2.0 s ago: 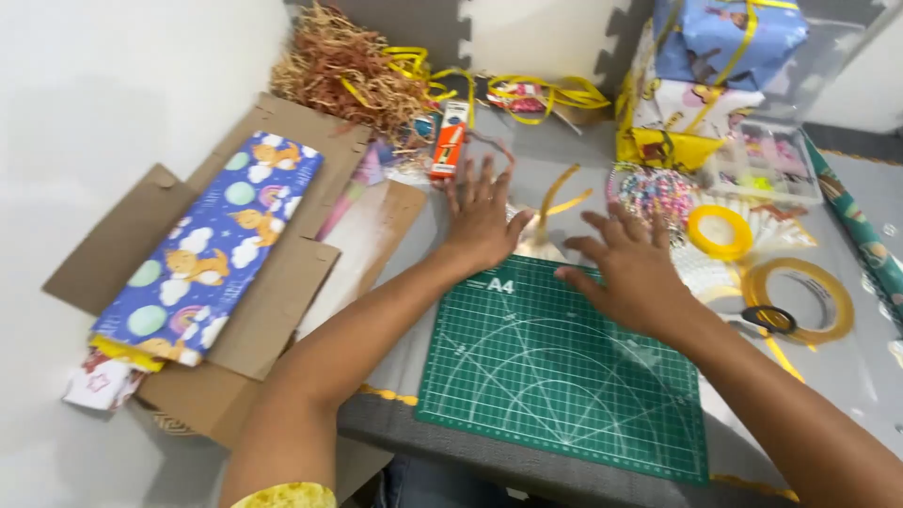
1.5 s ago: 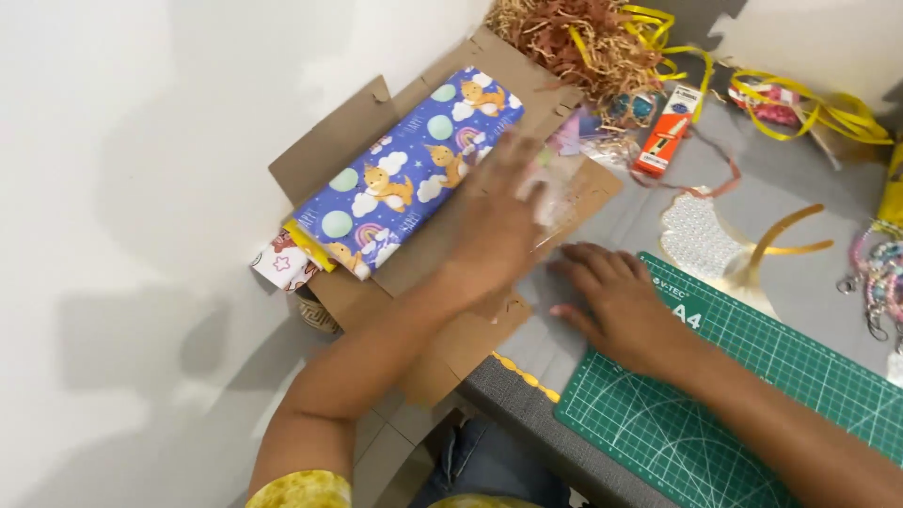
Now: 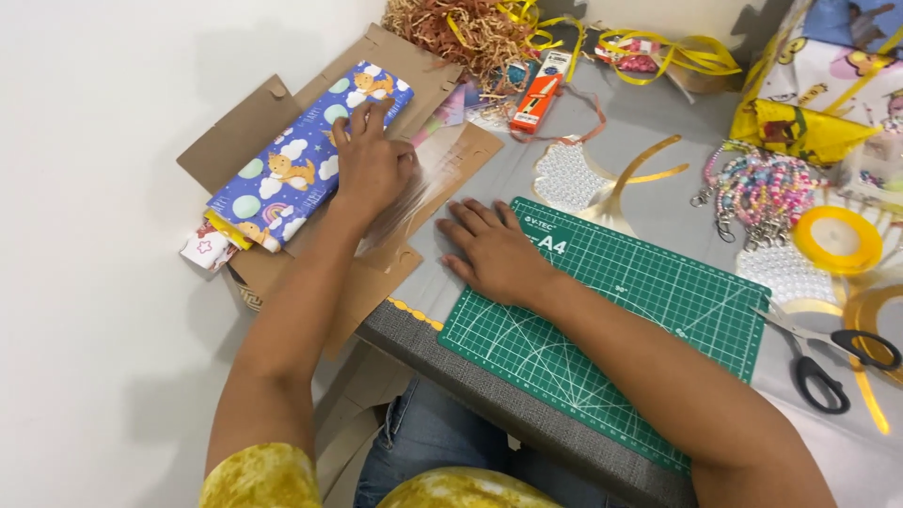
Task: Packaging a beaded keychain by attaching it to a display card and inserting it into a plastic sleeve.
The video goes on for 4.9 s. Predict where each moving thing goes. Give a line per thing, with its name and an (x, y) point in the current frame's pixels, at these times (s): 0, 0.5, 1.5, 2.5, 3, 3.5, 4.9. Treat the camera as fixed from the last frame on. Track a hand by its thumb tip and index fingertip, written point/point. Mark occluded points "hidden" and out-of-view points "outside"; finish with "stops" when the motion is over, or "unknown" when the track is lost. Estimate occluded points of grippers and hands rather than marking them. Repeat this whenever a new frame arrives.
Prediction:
pink keychain display card: (440, 116) (440, 116) (426, 98) (428, 53) (486, 106) (491, 114) (492, 173)
left hand: (406, 158)/(410, 150) (417, 157)/(391, 124) (420, 123)/(393, 133) (415, 59)/(425, 51) (506, 155)/(519, 154) (471, 124)/(469, 102) (513, 171)/(510, 141)
right hand: (442, 260)/(439, 227) (444, 260)/(441, 227) (445, 255)/(438, 218) (444, 251)/(441, 219) (552, 146)/(554, 129) (542, 147)/(552, 130) (518, 158)/(526, 140)

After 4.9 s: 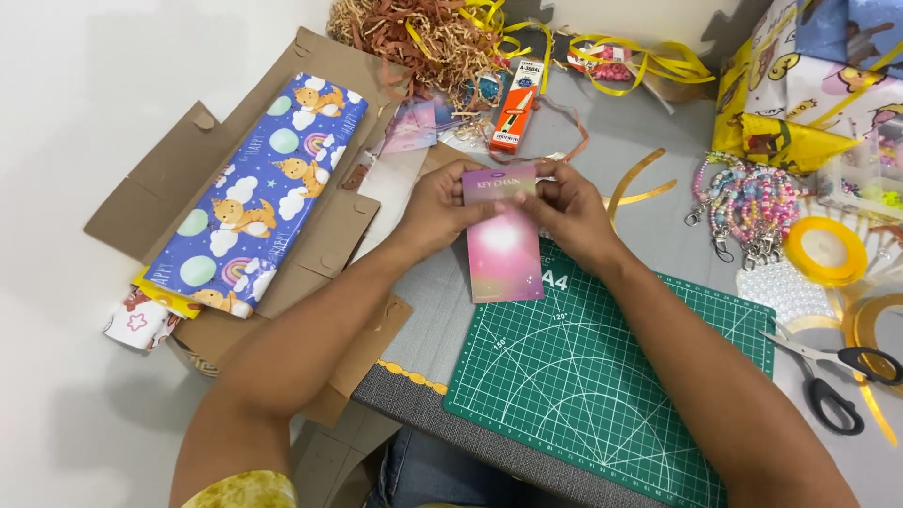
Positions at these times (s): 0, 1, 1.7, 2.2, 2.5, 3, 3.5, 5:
pink keychain display card: (502, 234) (500, 241) (500, 238) (505, 244) (503, 232) (511, 237) (496, 222) (487, 213)
left hand: (506, 209)/(498, 175) (491, 206)/(469, 164) (495, 208)/(469, 157) (499, 209)/(478, 165) (496, 201)/(478, 162) (504, 201)/(496, 205) (486, 185)/(477, 187) (475, 166)/(473, 164)
right hand: (513, 197)/(519, 175) (501, 208)/(498, 210) (501, 203)/(500, 197) (499, 208)/(498, 202) (503, 205)/(502, 208) (505, 219)/(516, 227) (493, 219)/(501, 226) (498, 214)/(501, 227)

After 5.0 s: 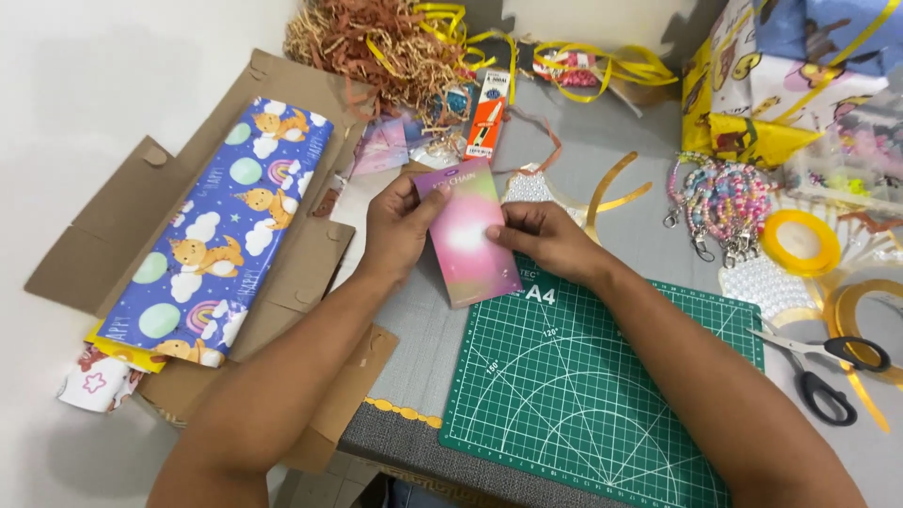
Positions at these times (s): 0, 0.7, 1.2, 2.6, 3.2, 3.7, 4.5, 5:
pink keychain display card: (468, 234) (469, 221) (461, 243) (569, 245) (572, 248) (577, 250) (586, 253) (593, 256)
beaded keychain with metal clasp: hidden hidden hidden hidden hidden (745, 172) (678, 249) (627, 263)
left hand: (452, 186)/(449, 185) (456, 197)/(420, 158) (452, 208)/(440, 178) (573, 202)/(553, 180) (579, 205)/(557, 180) (578, 207)/(561, 187) (582, 213)/(605, 220) (607, 222)/(613, 217)
right hand: (480, 235)/(484, 248) (490, 232)/(493, 238) (489, 240)/(499, 255) (743, 188)/(728, 182) (680, 209)/(671, 202) (758, 143)/(774, 141) (683, 197)/(668, 198) (616, 240)/(615, 230)

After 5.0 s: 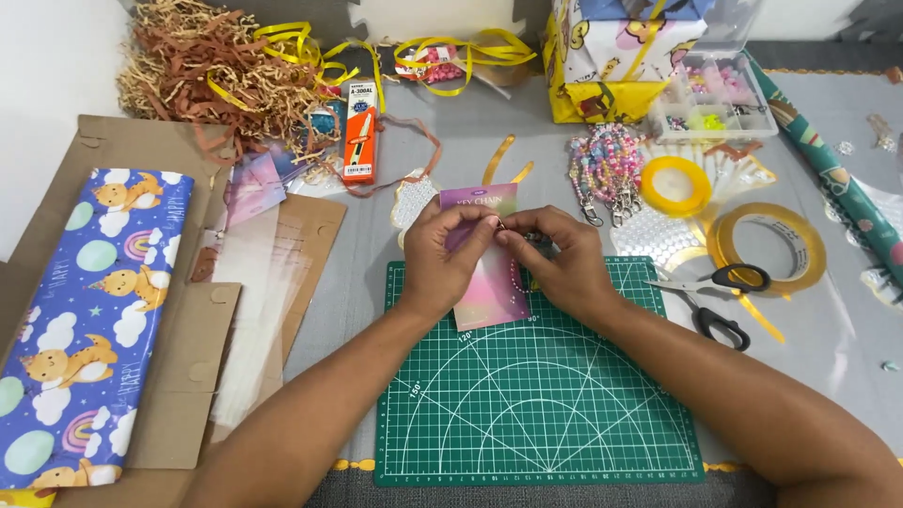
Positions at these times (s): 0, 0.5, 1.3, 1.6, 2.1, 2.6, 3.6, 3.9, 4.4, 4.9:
pink keychain display card: (484, 258) (482, 259) (485, 241) (481, 242) (469, 232) (481, 246) (480, 256) (484, 255) (483, 256) (488, 242)
beaded keychain with metal clasp: (518, 257) (511, 269) (525, 263) (520, 251) (491, 273) (496, 288) (516, 293) (515, 298) (516, 297) (522, 288)
left hand: (489, 221)/(493, 214) (492, 220)/(495, 214) (491, 222)/(496, 213) (492, 226)/(487, 228) (467, 207)/(470, 212) (494, 230)/(490, 231) (489, 233)/(487, 236) (492, 235)/(490, 240) (492, 235)/(490, 240) (483, 228)/(450, 179)
right hand: (502, 237)/(500, 226) (510, 234)/(493, 251) (513, 240)/(509, 240) (496, 255)/(498, 241) (513, 254)/(520, 229) (510, 252)/(522, 212) (504, 252)/(502, 231) (500, 251)/(506, 240) (501, 248)/(511, 234) (521, 235)/(526, 226)

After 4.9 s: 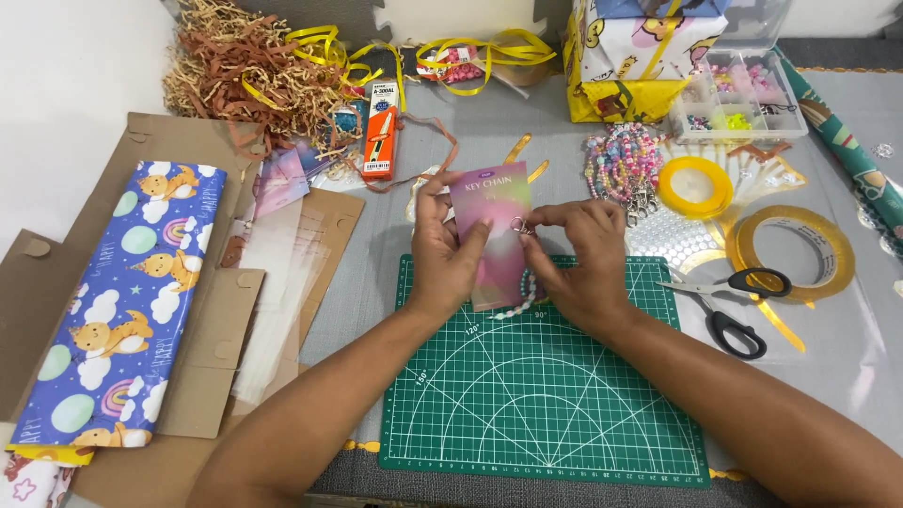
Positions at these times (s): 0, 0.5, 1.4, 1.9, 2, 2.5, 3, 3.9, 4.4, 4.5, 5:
pink keychain display card: (495, 237) (513, 244) (519, 256) (512, 260) (509, 258) (509, 263) (515, 258) (526, 248) (526, 234) (525, 235) (518, 234)
beaded keychain with metal clasp: (526, 282) (545, 272) (547, 261) (545, 263) (544, 261) (545, 266) (547, 266) (551, 245) (555, 240) (555, 240) (546, 237)
left hand: (491, 223)/(460, 174) (494, 231)/(491, 213) (497, 238)/(507, 242) (508, 232)/(506, 238) (509, 227)/(505, 233) (512, 230)/(506, 233) (486, 222)/(491, 219) (509, 228)/(509, 211) (510, 243)/(505, 238) (506, 243)/(502, 241) (498, 232)/(509, 233)
right hand: (527, 231)/(532, 222) (529, 236)/(536, 224) (519, 235)/(529, 227) (514, 247)/(521, 229) (513, 245)/(517, 225) (511, 248)/(515, 232) (521, 240)/(526, 229) (530, 229)/(538, 221) (533, 225)/(543, 218) (530, 225)/(540, 221) (525, 223)/(534, 219)

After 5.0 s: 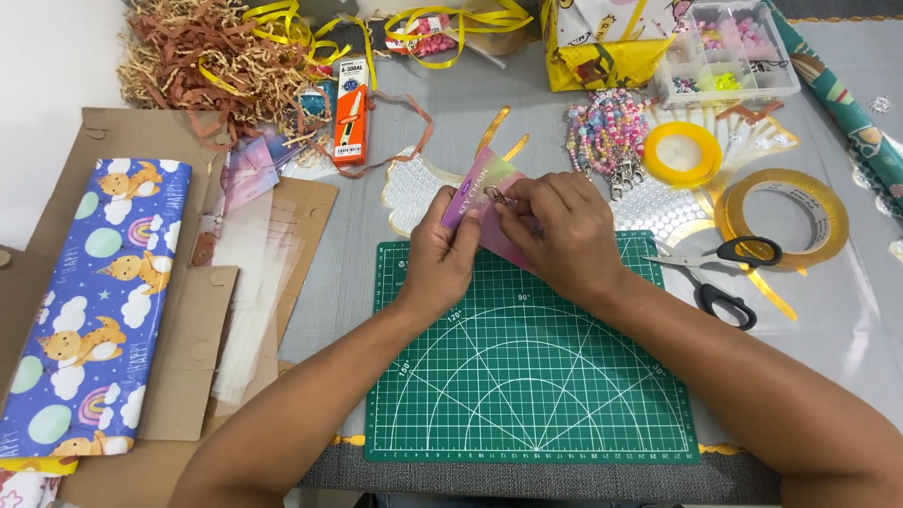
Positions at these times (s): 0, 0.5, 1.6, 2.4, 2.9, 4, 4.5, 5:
pink keychain display card: (497, 214) (493, 213) (479, 220) (482, 222) (487, 229) (497, 213) (496, 206) (494, 215)
beaded keychain with metal clasp: (525, 216) (524, 215) (517, 233) (517, 239) (522, 238) (531, 220) (518, 220) (526, 223)
left hand: (475, 214)/(487, 214) (476, 207)/(483, 193) (471, 212)/(434, 163) (469, 213)/(434, 160) (476, 217)/(441, 163) (489, 222)/(485, 216) (479, 216)/(481, 223) (477, 214)/(474, 220)
right hand: (503, 202)/(511, 197) (505, 204)/(507, 203) (497, 229)/(486, 204) (489, 245)/(491, 210) (497, 232)/(497, 217) (512, 204)/(517, 200) (503, 209)/(508, 206) (498, 222)/(503, 211)

